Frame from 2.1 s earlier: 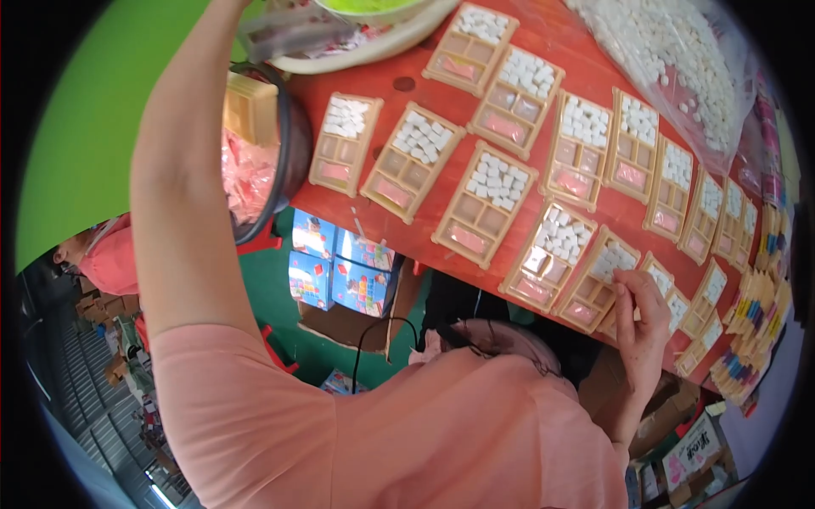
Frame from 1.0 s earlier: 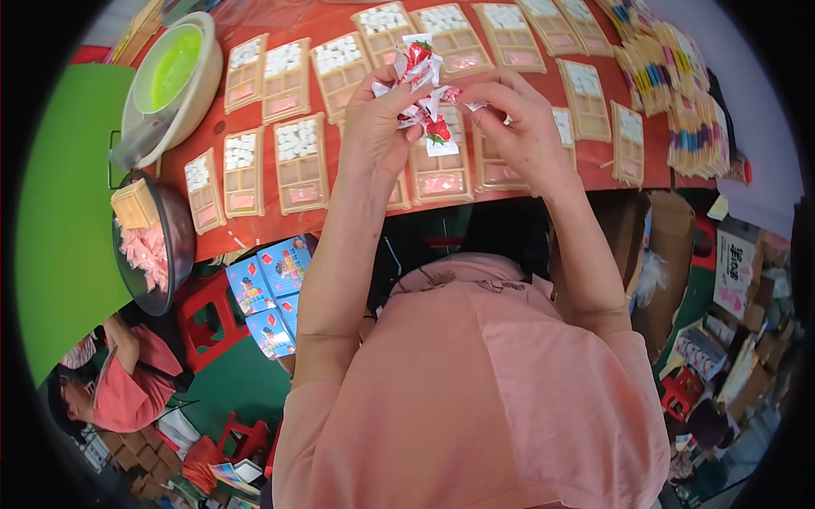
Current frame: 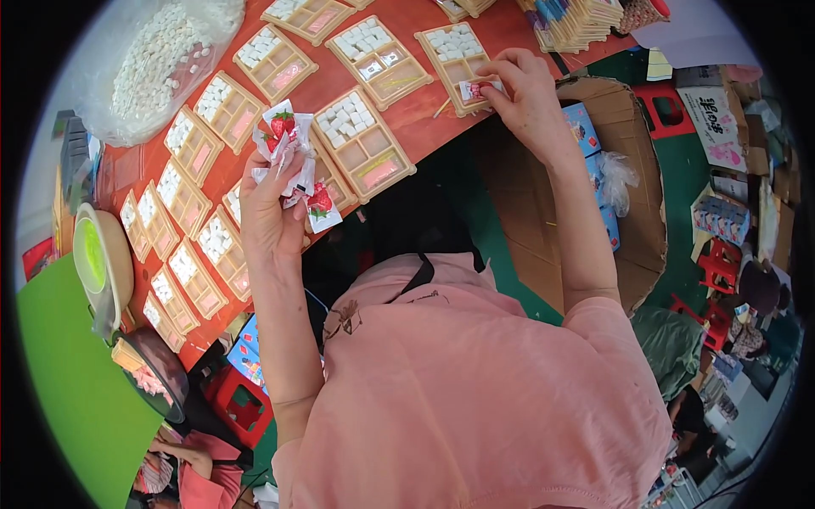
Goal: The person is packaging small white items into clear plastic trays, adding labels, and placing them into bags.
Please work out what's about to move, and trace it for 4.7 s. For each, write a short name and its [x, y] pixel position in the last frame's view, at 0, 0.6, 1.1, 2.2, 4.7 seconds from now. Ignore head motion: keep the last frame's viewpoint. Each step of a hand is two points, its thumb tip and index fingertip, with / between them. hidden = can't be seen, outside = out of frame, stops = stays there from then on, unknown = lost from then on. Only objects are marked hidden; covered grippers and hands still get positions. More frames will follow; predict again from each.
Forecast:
bunch of strawberry sachets: [292, 163] [339, 147] [328, 137] [293, 169] [201, 287]
strawberry sachet: [475, 90] hidden hidden [438, 50] [491, 85]
left hand: [284, 147]/[279, 140] [338, 136]/[325, 127] [331, 120]/[321, 107] [291, 151]/[280, 139] [187, 281]/[182, 270]
right hand: [493, 85]/[487, 73] [432, 94]/[418, 75] [351, 80]/[353, 81] [447, 47]/[433, 37] [285, 146]/[290, 145]

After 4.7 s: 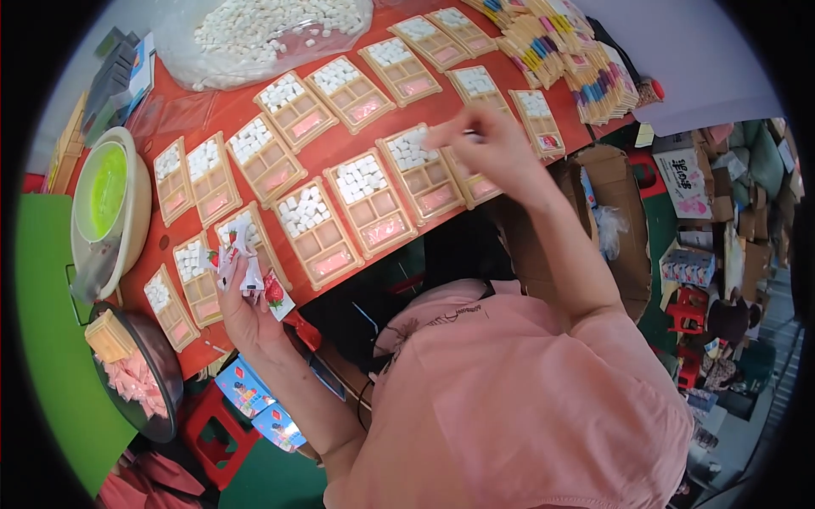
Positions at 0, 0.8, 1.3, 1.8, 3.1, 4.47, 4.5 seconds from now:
bunch of strawberry sachets: [250, 270] [369, 201] [405, 201] [408, 199] [373, 173] [372, 199] [366, 201]
strawberry sachet: hidden hidden [522, 117] [498, 121] stops
left hand: [238, 256]/[227, 246] [371, 190]/[352, 173] [407, 181]/[392, 172] [411, 183]/[395, 176] [379, 154]/[363, 141] [372, 179]/[357, 168] [364, 181]/[349, 170]
right hand: [449, 134]/[453, 135] [499, 124]/[500, 116] [528, 102]/[519, 97] [501, 115]/[499, 108] [488, 166]/[490, 165] [444, 143]/[437, 140] [448, 149]/[441, 146]

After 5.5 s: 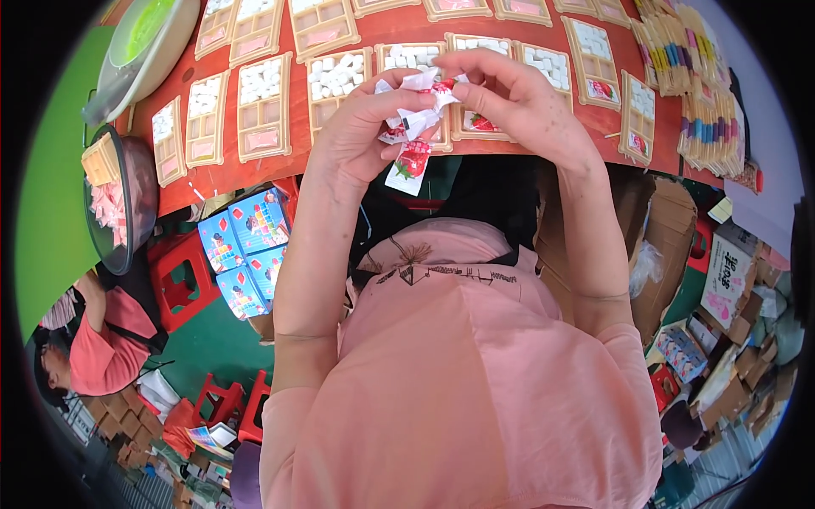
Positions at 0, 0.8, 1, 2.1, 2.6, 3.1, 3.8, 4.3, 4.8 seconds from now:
bunch of strawberry sachets: [410, 125] [333, 119] [354, 126] [289, 138] [295, 160] [285, 172] [235, 187] [213, 164] [206, 207]
strawberry sachet: [443, 89] [404, 129] [400, 130] hidden [407, 126] stops
strawberry sachet: hidden hidden hidden hidden [311, 101] [284, 96] [260, 137] stops
strawberry sachet: hidden hidden hidden hidden hidden hidden hidden [237, 152] [199, 151]
left hand: [432, 101]/[427, 78] [332, 83]/[327, 73] [359, 88]/[353, 79] [273, 99]/[278, 84] [297, 115]/[309, 96] [271, 123]/[291, 122] [204, 160]/[216, 153] [190, 150]/[200, 137] [183, 195]/[191, 189]
right hand: [457, 95]/[440, 68] [443, 147]/[422, 139] [443, 139]/[420, 123] [380, 145]/[355, 136] [329, 96]/[312, 90] [318, 88]/[296, 81] [299, 131]/[271, 128] [248, 153]/[229, 150] [219, 143]/[202, 149]

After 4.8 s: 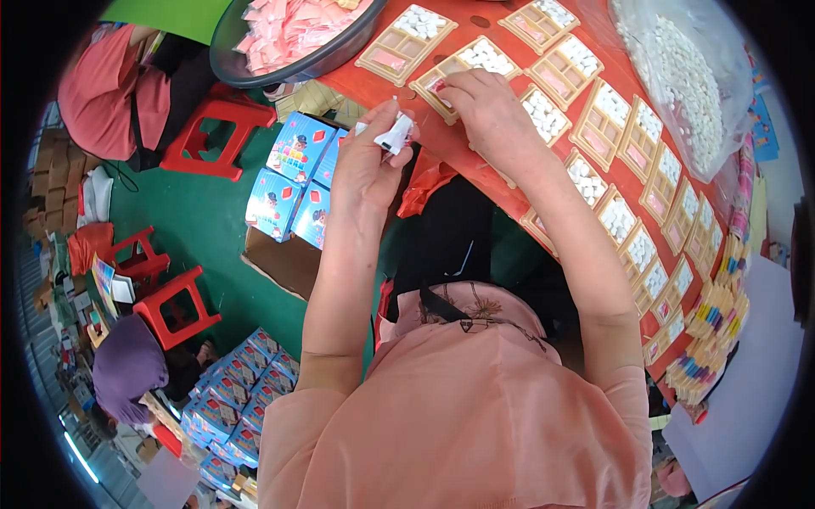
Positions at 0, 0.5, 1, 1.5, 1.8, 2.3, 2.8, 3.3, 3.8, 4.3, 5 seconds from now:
bunch of strawberry sachets: [393, 134] [425, 114] [427, 111] [395, 111] [385, 120] [444, 113] [519, 82] [509, 72] [509, 76] [539, 103] [519, 105]
strawberry sachet: hidden hidden [441, 85] [408, 81] [389, 61] stops
strawberry sachet: hidden hidden hidden hidden hidden hidden [542, 55] [547, 28] [529, 27] stops
left hand: [390, 101]/[395, 103] [423, 75]/[428, 79] [442, 85]/[438, 81] [393, 77]/[400, 76] [378, 91]/[383, 86] [441, 70]/[459, 71] [538, 56]/[538, 64] [519, 45]/[520, 44] [507, 40]/[516, 44] [516, 35]/[552, 72] [514, 61]/[530, 82]
right hand: [463, 106]/[447, 92] [450, 109]/[451, 100] [457, 87]/[457, 85] [428, 95]/[428, 87] [410, 70]/[397, 60] [461, 101]/[457, 89] [555, 49]/[546, 50] [558, 37]/[556, 42] [541, 56]/[540, 38] [554, 82]/[550, 71] [566, 84]/[569, 78]

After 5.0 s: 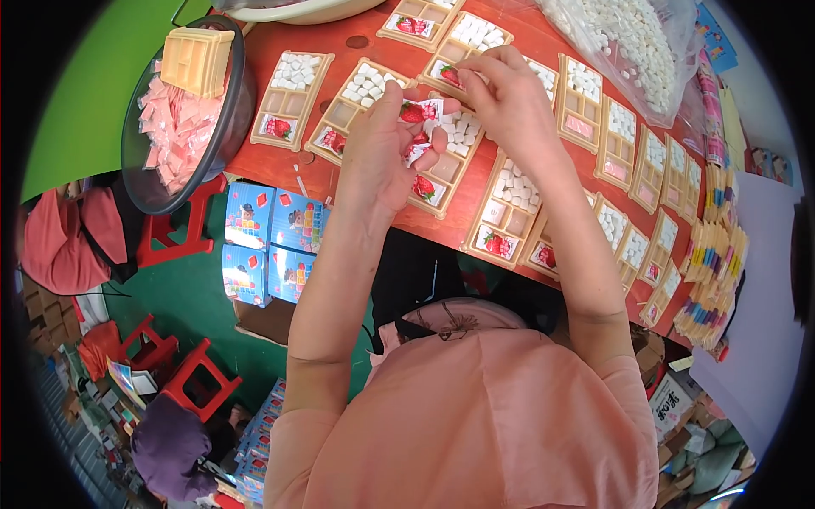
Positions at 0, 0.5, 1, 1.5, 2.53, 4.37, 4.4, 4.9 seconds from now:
bunch of strawberry sachets: [419, 127] [485, 154] hidden hidden hidden hidden hidden hidden
bunch of strawberry sachets: hidden hidden hidden hidden hidden [589, 145] [590, 148] [565, 148]
strawberry sachet: hidden [503, 108] [520, 125] hidden hidden [508, 118] stops
strawberry sachet: hidden hidden [493, 128] [587, 151] [581, 127] stops
strawberry sachet: hidden hidden hidden hidden hidden [599, 183] [610, 190] [630, 184]
left hand: [395, 81]/[424, 94] [485, 83]/[497, 99] [498, 122]/[467, 76] [559, 136]/[547, 123] outside [600, 140]/[588, 118] [601, 147]/[591, 124] [575, 144]/[562, 125]
right hand: [468, 78]/[471, 68] [516, 106]/[512, 106] [533, 112]/[542, 103] [594, 159]/[591, 158] [614, 164]/[611, 157] [624, 202]/[626, 180] [618, 208]/[623, 186] [632, 192]/[630, 184]

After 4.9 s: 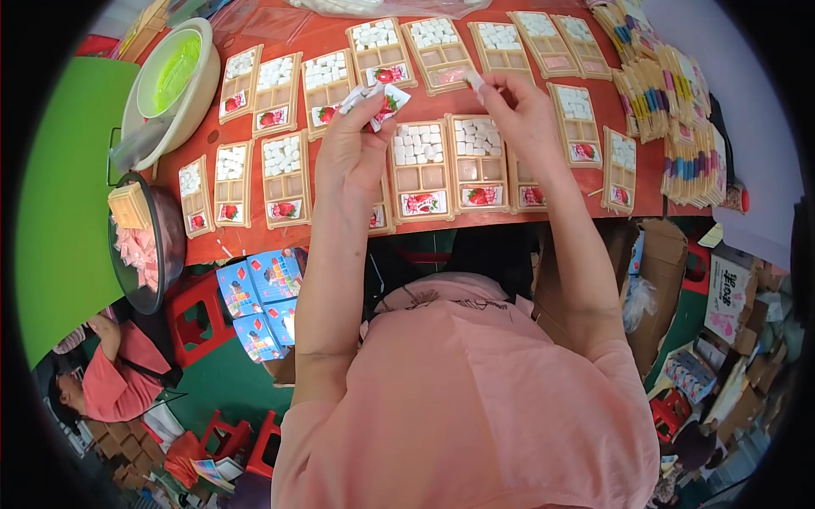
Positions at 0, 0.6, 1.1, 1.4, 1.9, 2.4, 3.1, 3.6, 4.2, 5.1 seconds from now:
bunch of strawberry sachets: [378, 103] [407, 116] [412, 107] [429, 101] [446, 99] [461, 97] [458, 99] [482, 96] [495, 89] [539, 92]
strawberry sachet: [475, 84] [451, 72] [447, 73] [451, 73] [518, 80] [511, 86] [519, 106] [508, 76] [512, 75] hidden
strawberry sachet: hidden hidden hidden hidden hidden hidden hidden hidden [538, 93] [560, 57]
left hand: [376, 94]/[366, 86] [409, 108]/[400, 98] [413, 99]/[405, 88] [432, 90]/[424, 81] [457, 87]/[452, 83] [465, 84]/[470, 82] [460, 85]/[470, 84] [481, 83]/[495, 86] [483, 73]/[503, 80] [547, 82]/[547, 87]
right hand: [481, 89]/[478, 83] [483, 80]/[474, 64] [473, 80]/[459, 68] [449, 108]/[454, 101] [544, 81]/[544, 77] [526, 75]/[532, 71] [529, 101]/[533, 99] [518, 75]/[515, 70] [554, 86]/[555, 86] [560, 69]/[553, 70]

